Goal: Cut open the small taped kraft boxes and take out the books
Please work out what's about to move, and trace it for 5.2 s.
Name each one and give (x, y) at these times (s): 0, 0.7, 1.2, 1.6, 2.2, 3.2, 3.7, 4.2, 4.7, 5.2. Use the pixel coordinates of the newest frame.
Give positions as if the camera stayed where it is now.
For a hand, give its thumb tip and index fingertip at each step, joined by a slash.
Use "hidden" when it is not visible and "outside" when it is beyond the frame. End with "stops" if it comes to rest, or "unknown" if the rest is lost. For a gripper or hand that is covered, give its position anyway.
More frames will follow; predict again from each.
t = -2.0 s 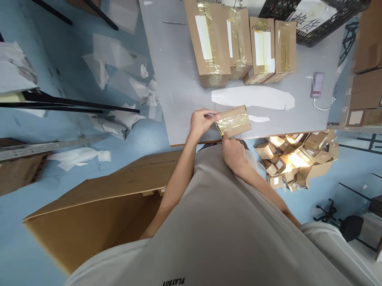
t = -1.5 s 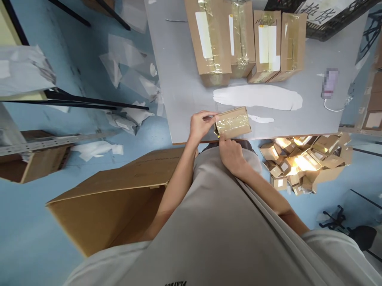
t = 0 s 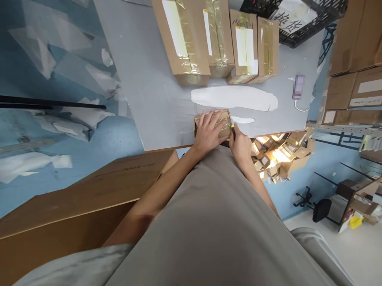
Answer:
small taped kraft box: (214, 126) (209, 128) (201, 134) (200, 133) (198, 134) (214, 127) (203, 118) (200, 121) (200, 120) (201, 127)
black and yellow utility knife: (233, 130) (248, 127) (242, 114) (245, 123) stops
left hand: (233, 136)/(229, 123) (226, 139)/(221, 120) (204, 144)/(188, 123) (199, 143)/(175, 122) (198, 142)/(177, 119) (188, 119)/(193, 122) (179, 119)/(176, 115) (173, 128)/(173, 126) (193, 141)/(192, 130) (190, 143)/(181, 134)
right hand: (233, 133)/(234, 123) (245, 129)/(244, 125) (236, 117)/(238, 111) (212, 137)/(214, 130) (216, 135)/(212, 132) (223, 129)/(227, 118) (229, 121)/(227, 117) (223, 122)/(222, 119) (208, 115)/(219, 100) (228, 122)/(237, 110)

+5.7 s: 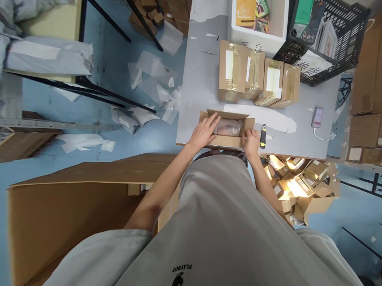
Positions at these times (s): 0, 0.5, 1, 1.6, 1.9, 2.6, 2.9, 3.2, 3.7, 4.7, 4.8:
small taped kraft box: (227, 130) (226, 125) (226, 123) (225, 123) (225, 122) (227, 125) stops
white foam wrapping sheet: (229, 128) (223, 128) (221, 126) (223, 129) (225, 128) (258, 119) (265, 116) (266, 111) (264, 112) (249, 116) (246, 116)
left hand: (218, 136)/(220, 119) (221, 139)/(219, 108) (221, 127)/(220, 120) (219, 129)/(221, 126) (220, 130)/(223, 126) (248, 106)/(238, 84) (252, 118)/(240, 110) (253, 118)/(247, 116) (250, 114)/(246, 113) (249, 115)/(246, 118) (250, 116)/(247, 119)
right hand: (245, 134)/(242, 134) (231, 121)/(229, 122) (228, 120)/(226, 120) (229, 126)/(226, 126) (234, 125)/(230, 124) (253, 122)/(257, 131) (267, 118)/(261, 121) (284, 113)/(274, 120) (275, 114)/(270, 113) (243, 119)/(245, 115) (241, 119)/(242, 117)

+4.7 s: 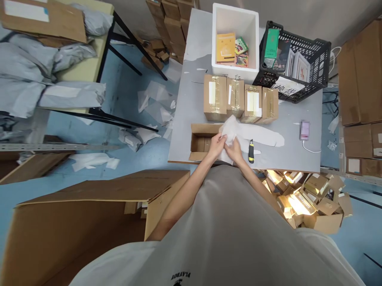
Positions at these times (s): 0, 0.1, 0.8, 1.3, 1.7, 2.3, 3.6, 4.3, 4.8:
white foam wrapping sheet: (230, 135) (228, 135) (232, 130) (236, 129) (197, 118) (198, 122) stops
small peach picture book: hidden hidden (220, 141) (221, 143) (222, 142) (224, 141) (242, 120) (233, 116) (235, 127)
left hand: (227, 135)/(226, 138) (229, 136)/(228, 138) (216, 133)/(215, 133) (218, 143)/(214, 138) unknown
right hand: (223, 139)/(227, 135) (222, 139)/(225, 136) (241, 135)/(240, 136) (252, 130)/(252, 127) (196, 128)/(193, 127) (228, 138)/(231, 138) (248, 125)/(242, 125) (230, 133)/(231, 125) (238, 132)/(235, 134)

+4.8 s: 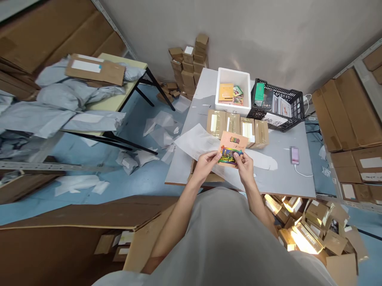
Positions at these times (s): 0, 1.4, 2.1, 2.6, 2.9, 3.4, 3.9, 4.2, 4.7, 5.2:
white foam wrapping sheet: (202, 146) (202, 146) (202, 146) (202, 146) (202, 146) (202, 146) (202, 146) (202, 146) (219, 159) (226, 151)
small peach picture book: (232, 149) (224, 147) (229, 154) (243, 156) (229, 148) (215, 151) (225, 159) (232, 92) stops
left hand: (222, 153)/(225, 154) (222, 150)/(223, 150) (224, 154)/(223, 154) (240, 167)/(245, 168) (221, 147)/(218, 145) (219, 142)/(222, 142) (220, 161)/(220, 151) (209, 82)/(208, 76) (212, 155)/(211, 152) (215, 146)/(219, 145)
right hand: (234, 153)/(232, 155) (231, 152)/(230, 147) (234, 153)/(231, 153) (240, 144)/(234, 149) (235, 150)/(234, 150) (217, 162)/(211, 160) (232, 153)/(230, 155) (260, 96)/(263, 90) (230, 158)/(234, 165) (233, 148)/(232, 151)

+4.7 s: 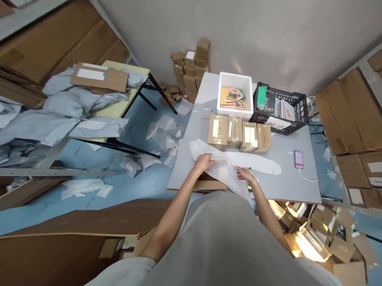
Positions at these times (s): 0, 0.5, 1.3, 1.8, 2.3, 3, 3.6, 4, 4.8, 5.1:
small taped kraft box: (209, 181) (209, 181) (209, 181) (209, 181) (190, 177) (198, 175) (324, 217) outside hidden hidden
white foam wrapping sheet: (222, 165) (229, 159) (215, 159) (210, 173) (209, 172) (209, 171) hidden hidden hidden hidden
left hand: (215, 161)/(214, 158) (218, 153)/(222, 151) (210, 156)/(209, 151) (206, 174)/(210, 170) (195, 172)/(198, 167) (189, 168)/(194, 171) (270, 178)/(269, 177) (356, 226)/(347, 215) (265, 204)/(261, 198) (244, 183)/(240, 179)
right hand: (233, 164)/(237, 171) (236, 155)/(235, 157) (234, 157)/(235, 150) (211, 175)/(206, 173) unknown

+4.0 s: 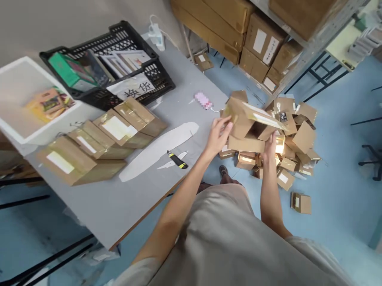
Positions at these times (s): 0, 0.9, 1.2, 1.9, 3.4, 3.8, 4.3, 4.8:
long taped kraft box with white labels: (72, 161) (72, 161) (72, 161) (73, 162) (114, 203) (132, 188) (128, 182) (121, 188)
left hand: (231, 124)/(232, 117) (181, 175)/(181, 172) (140, 184)/(141, 181) unknown
right hand: (275, 131)/(264, 128) (208, 149)/(207, 148) (160, 152)/(159, 152) (88, 172)/(94, 165) (134, 194)/(142, 189) (129, 173)/(136, 167) (140, 183)/(149, 176) (127, 179)/(138, 170)

